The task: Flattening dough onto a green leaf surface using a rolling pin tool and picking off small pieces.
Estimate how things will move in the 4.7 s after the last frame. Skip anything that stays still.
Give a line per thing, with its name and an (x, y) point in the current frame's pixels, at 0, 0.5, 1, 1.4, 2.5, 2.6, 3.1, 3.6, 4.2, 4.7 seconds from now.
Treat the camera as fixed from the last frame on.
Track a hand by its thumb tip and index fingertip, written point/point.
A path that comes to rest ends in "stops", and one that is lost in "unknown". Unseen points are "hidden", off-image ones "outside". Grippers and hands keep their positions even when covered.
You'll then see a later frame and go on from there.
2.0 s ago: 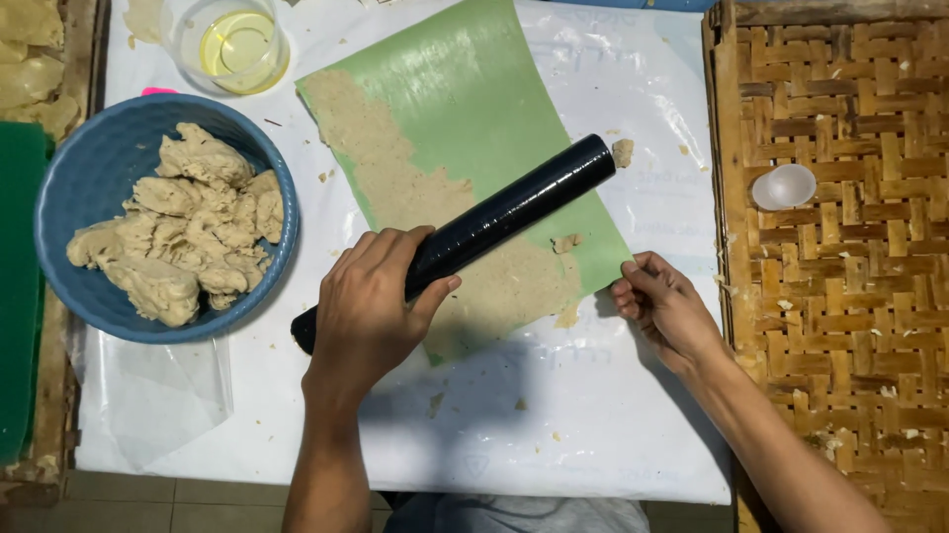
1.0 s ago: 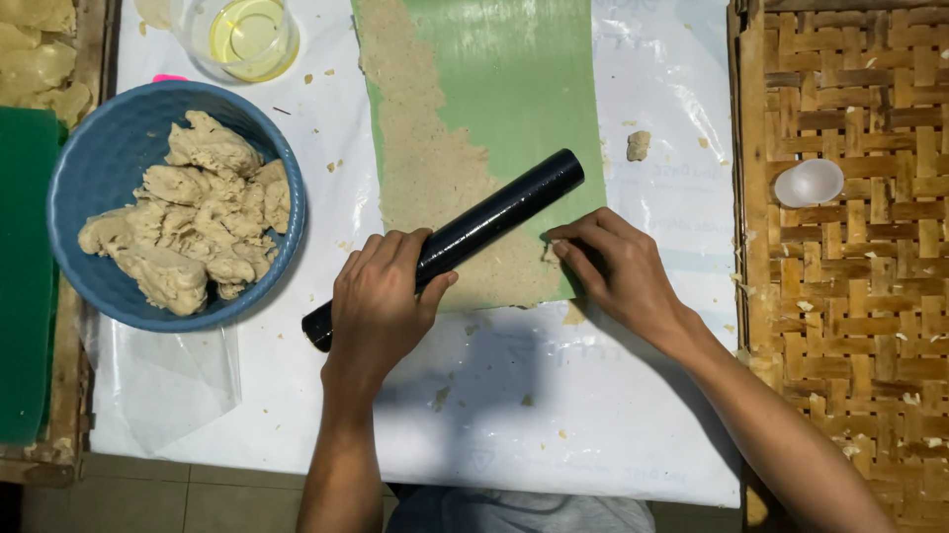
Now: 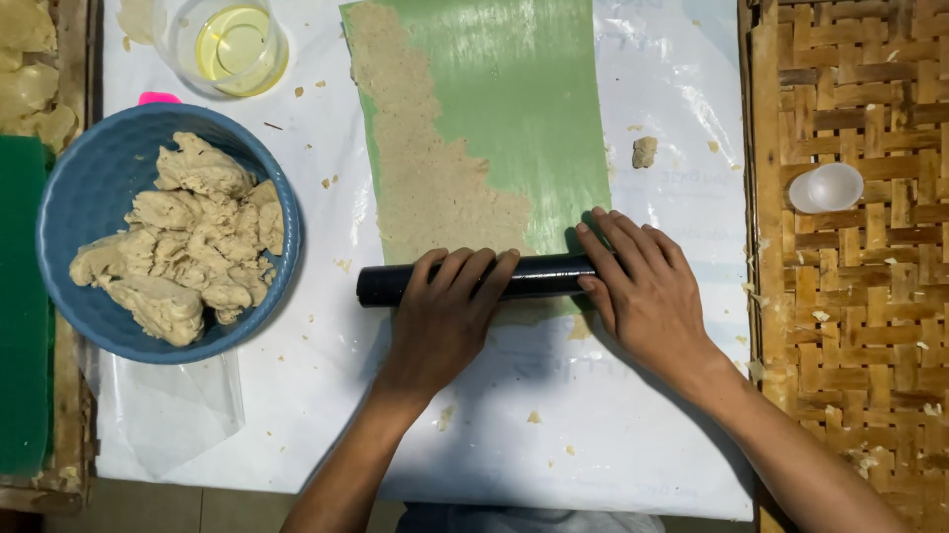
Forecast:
black rolling pin: (507, 277) (506, 265) (507, 227) (505, 232) (497, 273) (500, 285) (506, 266) (515, 283) (510, 197) (520, 214)
left hand: (506, 287)/(520, 251) (522, 272)/(495, 217) (513, 170)/(477, 109) (508, 257)/(511, 202) (516, 246)/(497, 183) (518, 276)/(498, 219) (527, 222)/(495, 153) (498, 306)/(523, 270) (551, 140)/(521, 80) (525, 239)/(521, 196)
right hand: (577, 273)/(573, 223) (579, 248)/(581, 189) (587, 153)/(609, 86) (589, 185)/(609, 130) (569, 245)/(580, 186) (567, 275)/(581, 215) (568, 226)/(594, 162) (555, 324)/(562, 266) (573, 150)/(597, 92) (688, 143)/(664, 107)

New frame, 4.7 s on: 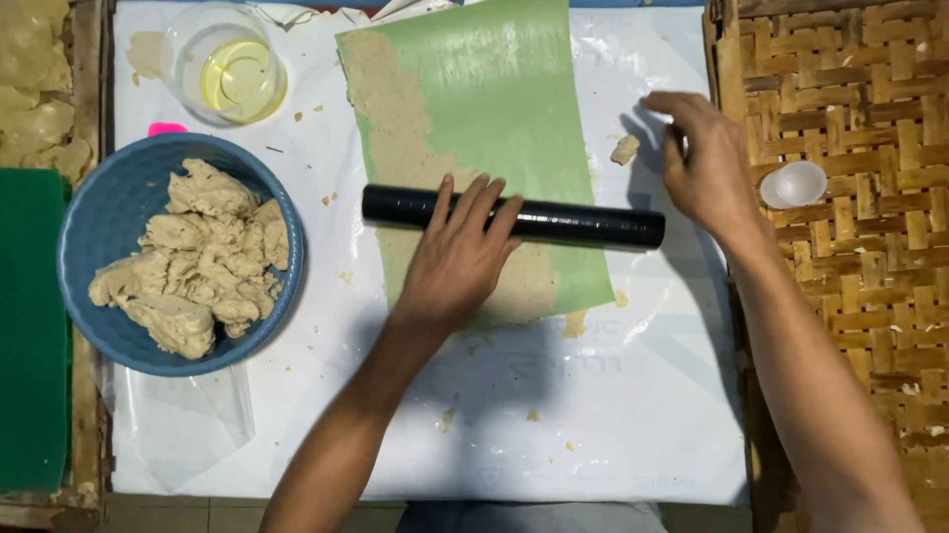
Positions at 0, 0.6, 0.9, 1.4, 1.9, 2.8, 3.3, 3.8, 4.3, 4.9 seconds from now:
black rolling pin: (513, 216) (505, 293) (431, 264) (495, 249) (520, 255) (519, 271) (518, 254) (523, 239) (528, 279) (544, 248)
small dough lump: (624, 150) (585, 207) (597, 233) (557, 268) hidden hidden hidden hidden hidden hidden
left hand: (519, 240)/(513, 198) (490, 303)/(498, 274) (426, 295)/(404, 249) (489, 287)/(464, 242) (508, 281)/(497, 233) (517, 287)/(525, 243) (532, 248)/(506, 191) (525, 219)/(506, 167) (508, 294)/(531, 255) (537, 276)/(524, 230)
right hand: (674, 141)/(648, 107) (592, 212)/(598, 199) (602, 239)/(604, 220) (568, 273)/(566, 261) (587, 299)/(589, 271) (574, 228)/(578, 181) (575, 203)/(578, 143) (574, 176)/(590, 114) (585, 261)/(599, 195) (563, 214)/(578, 166)

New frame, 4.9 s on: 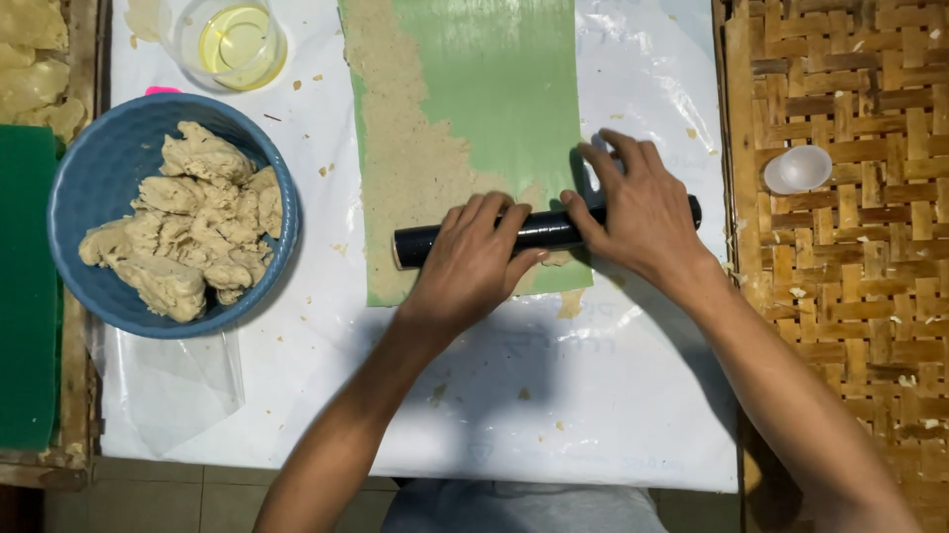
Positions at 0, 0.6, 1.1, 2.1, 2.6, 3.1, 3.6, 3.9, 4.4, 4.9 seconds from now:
black rolling pin: (547, 230) (548, 232) (558, 265) (570, 339) (573, 349) (575, 343) (570, 298) (565, 280) (559, 240) (561, 305)
left hand: (540, 257)/(527, 210) (537, 212)/(508, 158) (541, 281)/(525, 226) (527, 364)/(509, 333) (526, 368)/(515, 358) (534, 365)/(517, 344) (524, 308)/(522, 268) (529, 301)/(513, 250) (510, 209)/(483, 151) (511, 328)/(503, 279)
right hand: (567, 195)/(584, 146) (579, 199)/(583, 144) (592, 273)/(596, 215) (608, 346)/(615, 334) (585, 353)/(567, 343) (540, 275)/(543, 272) (587, 254)/(587, 241) (571, 253)/(565, 207) (561, 175)/(583, 111) (565, 320)/(576, 259)

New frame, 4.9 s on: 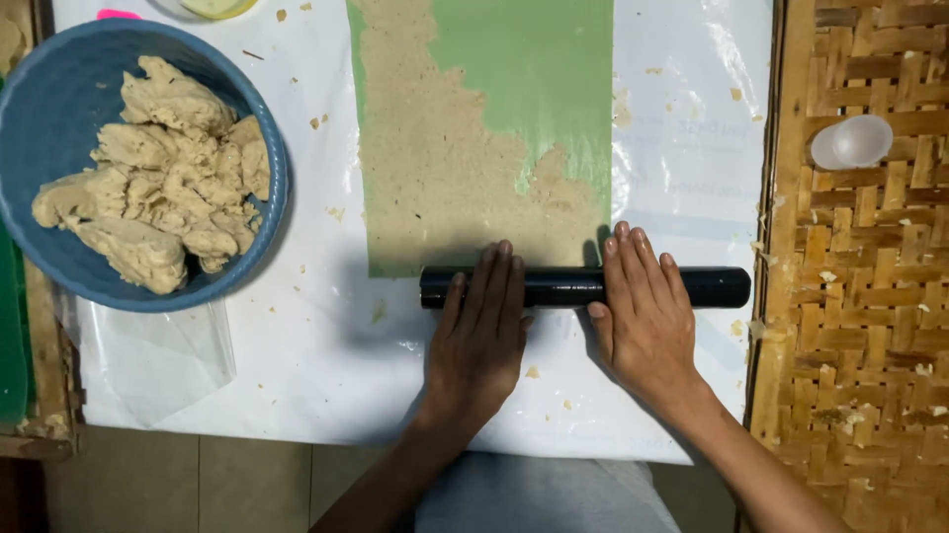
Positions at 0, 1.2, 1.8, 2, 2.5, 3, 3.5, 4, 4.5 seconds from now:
black rolling pin: (586, 287) (587, 195) (585, 168) (589, 138) (585, 204) (588, 319) (588, 353) (589, 359) (597, 364)
thin dough scrap: hidden hidden hidden hidden hidden (583, 277) (571, 282) (559, 280) (541, 313)
left hand: (530, 310)/(524, 257) (544, 161)/(513, 101) (531, 102)/(497, 29) (526, 31)/outside (537, 197)/(501, 134) (552, 348)/(522, 314) (547, 372)/(526, 355) (549, 374)/(526, 358) (551, 379)/(527, 362)
right hand: (588, 303)/(604, 237) (591, 150)/(600, 91) (594, 88)/(616, 14) (609, 11)/outside (584, 199)/(611, 126) (637, 323)/(635, 303) (605, 269)/(576, 275) (577, 279)/(556, 279) (553, 303)/(533, 303)

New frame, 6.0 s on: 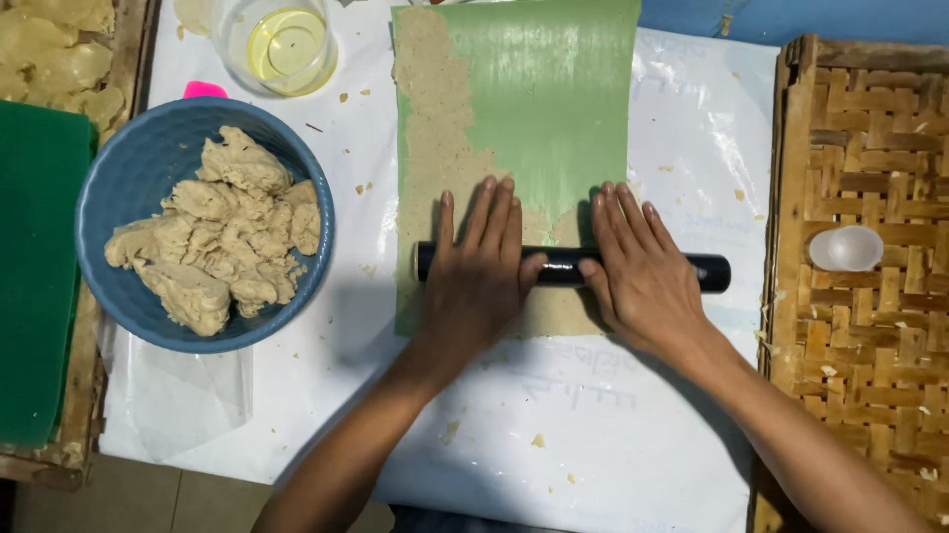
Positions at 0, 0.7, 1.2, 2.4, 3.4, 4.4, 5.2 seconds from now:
black rolling pin: (572, 266) (575, 275) (539, 307) (557, 320) (581, 345) (588, 320) (584, 271)
round dough ball: hidden hidden hidden (438, 124) (698, 135) (707, 153) (707, 153)
left hand: (551, 253)/(515, 198) (550, 293)/(525, 238) (505, 326)/(508, 290) (526, 339)/(526, 299) (530, 366)/(536, 328) (543, 330)/(560, 291) (554, 246)/(532, 191)
right hand: (580, 259)/(595, 196) (540, 42)/outside (361, 116)/(335, 86) (441, 131)/(446, 98) (717, 138)/(738, 139) (624, 294)/(620, 273) (595, 229)/(593, 176)

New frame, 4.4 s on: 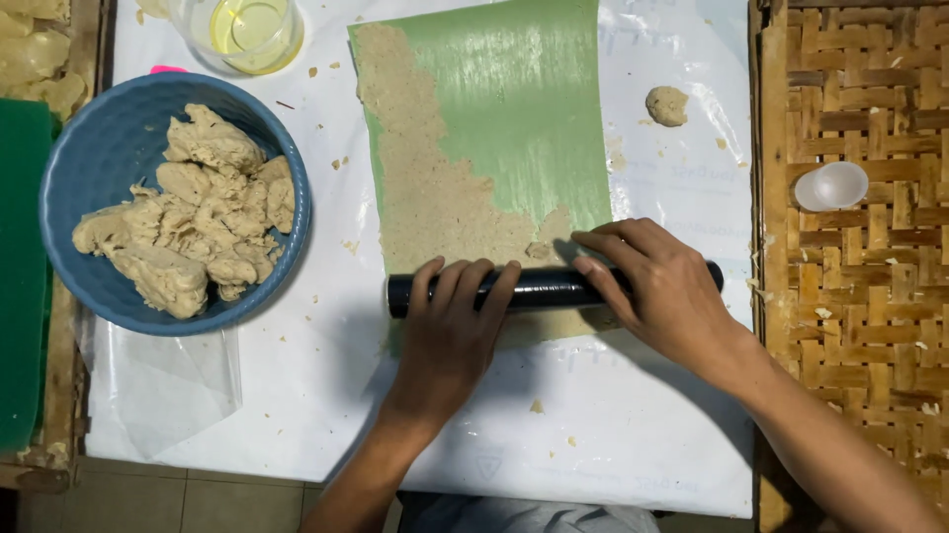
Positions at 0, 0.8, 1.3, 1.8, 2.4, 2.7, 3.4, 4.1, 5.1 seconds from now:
black rolling pin: (555, 287) (549, 241) (548, 234) (548, 239) (544, 185) (545, 184) (534, 249) (534, 240) (544, 280)
left hand: (512, 302)/(523, 261) (517, 218)/(491, 165) (512, 206)/(490, 152) (512, 221)/(477, 155) (506, 81)/(470, 39) (509, 209)/(507, 156) (526, 254)/(488, 197) (531, 235)/(485, 172) (508, 317)/(501, 259)
right hand: (588, 259)/(583, 239) (555, 198)/(550, 145) (552, 185)/(552, 130) (553, 203)/(564, 139) (581, 51)/(592, 21) (606, 46)/(586, 52) (559, 240)/(562, 181) (557, 233)/(567, 170) (620, 161)/(599, 141)

